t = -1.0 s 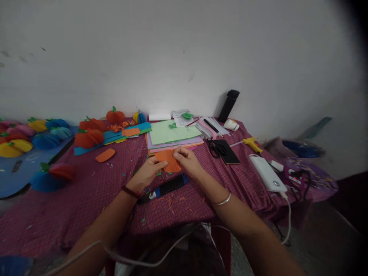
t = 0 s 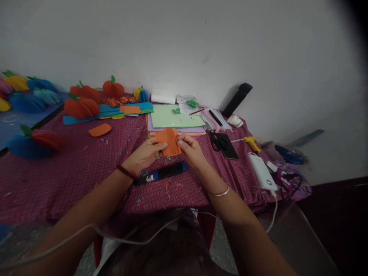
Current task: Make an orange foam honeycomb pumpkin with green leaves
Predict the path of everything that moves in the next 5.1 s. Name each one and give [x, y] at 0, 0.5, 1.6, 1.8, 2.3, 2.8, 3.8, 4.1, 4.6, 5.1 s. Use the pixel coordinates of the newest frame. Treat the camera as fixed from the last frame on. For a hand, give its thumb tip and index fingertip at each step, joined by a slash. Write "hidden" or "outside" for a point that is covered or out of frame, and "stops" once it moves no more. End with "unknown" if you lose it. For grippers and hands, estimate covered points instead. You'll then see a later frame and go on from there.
stack of orange rectangular sheets: [168, 142] [170, 143] [170, 144] [170, 143] [169, 143] [169, 143] [171, 140] [169, 142] [169, 146] [164, 157]
left hand: [169, 144]/[172, 137] [171, 145]/[173, 140] [170, 146]/[173, 141] [170, 146]/[173, 140] [170, 146]/[172, 142] [170, 146]/[173, 140] [170, 145]/[171, 143] [166, 144]/[168, 131] [167, 144]/[171, 141] [173, 148]/[165, 154]
right hand: [177, 141]/[176, 145] [178, 141]/[177, 143] [177, 141]/[177, 143] [177, 141]/[179, 146] [176, 142]/[177, 144] [175, 142]/[177, 139] [172, 144]/[172, 139] [171, 146]/[169, 145] [170, 149]/[172, 148] [167, 154]/[172, 154]

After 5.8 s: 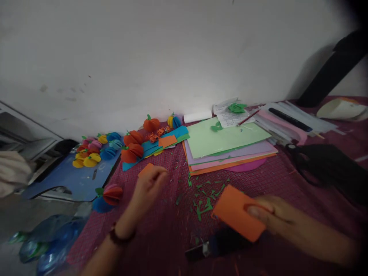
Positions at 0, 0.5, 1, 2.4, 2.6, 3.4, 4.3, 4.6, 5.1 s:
stack of orange rectangular sheets: [241, 212] [255, 195] [264, 184] [267, 187] stops
stack of orange half-round cutouts: [146, 170] [146, 171] hidden [207, 188] [215, 193] [224, 196] [212, 205] stops
left hand: [166, 175]/[169, 181] [147, 174]/[144, 167] unknown

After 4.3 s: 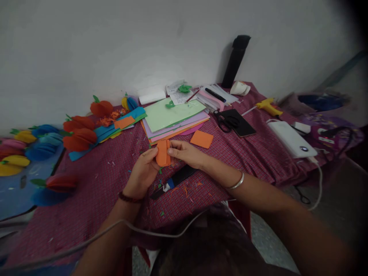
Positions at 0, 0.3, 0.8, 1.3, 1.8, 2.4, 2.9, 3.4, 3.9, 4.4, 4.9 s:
right hand: [166, 150]/[167, 153] [166, 152]/[165, 153] [167, 151]/[168, 155] [160, 155]/[171, 154] [160, 157]/[170, 155] [163, 151]/[166, 146] [160, 156]/[166, 158] [161, 154]/[167, 158] [164, 153]/[165, 141] [162, 154]/[167, 157] [165, 152]/[167, 143]

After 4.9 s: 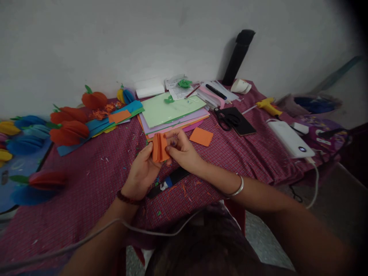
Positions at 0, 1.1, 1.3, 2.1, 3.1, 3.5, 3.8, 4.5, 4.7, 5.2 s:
stack of orange half-round cutouts: [160, 147] [159, 149] [161, 149] [184, 123] [140, 152] [77, 196] [80, 206] [70, 206] [74, 206] [80, 206]
orange rounded cutout with flat end: hidden hidden hidden [120, 151] [108, 162] stops
left hand: [154, 142]/[164, 140] [155, 141]/[163, 141] [156, 141]/[163, 141] [121, 149]/[123, 149] [144, 146]/[146, 138] [87, 188]/[93, 181] [90, 198]/[96, 192] [80, 198]/[83, 186] [83, 198]/[86, 187] [88, 198]/[93, 187]
right hand: [164, 149]/[166, 139] [160, 151]/[166, 153] [162, 149]/[164, 140] [184, 121]/[185, 123] [146, 164]/[145, 167] [115, 169]/[106, 163] [117, 170]/[107, 161] [116, 161]/[103, 162] [115, 165]/[103, 163] [114, 168]/[105, 167]

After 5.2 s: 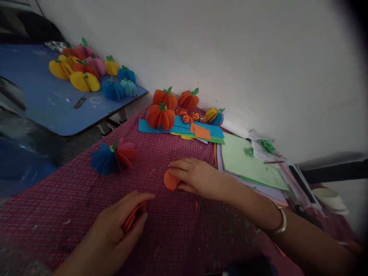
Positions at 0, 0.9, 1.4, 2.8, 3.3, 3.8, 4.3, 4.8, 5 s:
stack of orange half-round cutouts: [134, 215] [129, 207] [225, 211] hidden [209, 143] [205, 161] stops
orange rounded cutout with flat end: [177, 175] [177, 175] [177, 175] [177, 175] [177, 175] [177, 175] [177, 165] [206, 122] [208, 119]
orange half-round cutout: [172, 179] [212, 156] [289, 213] hidden hidden [287, 213] stops
left hand: [146, 211]/[156, 199] [145, 206]/[149, 199] [246, 211]/[239, 221] unknown
right hand: [178, 187]/[169, 176] [219, 160]/[213, 155] [309, 220]/[298, 223] [308, 223]/[297, 214] [283, 221]/[276, 217] [279, 219]/[270, 213] [278, 217]/[269, 212] stops

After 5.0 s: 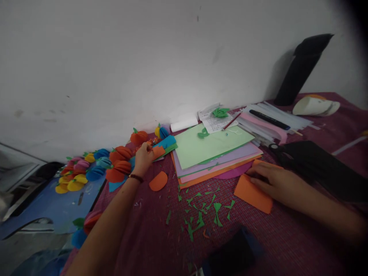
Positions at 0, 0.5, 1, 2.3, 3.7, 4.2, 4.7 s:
stack of orange rectangular sheets: [254, 194] [254, 194] [254, 194] [250, 190] [239, 177] [243, 177] [242, 174]
orange rounded cutout with flat end: [149, 145] [155, 143] [187, 140] [196, 141] stops
left hand: [155, 148]/[152, 145] [160, 147]/[158, 146] [183, 141]/[184, 144] [254, 185]/[253, 183] [243, 189]/[244, 175] [241, 184]/[241, 179] [242, 180]/[242, 184]
right hand: [251, 178]/[247, 179] [250, 178]/[246, 178] [250, 176]/[246, 178] [258, 181]/[249, 176] [254, 188]/[243, 174] [255, 184]/[247, 180] [250, 177]/[255, 183]

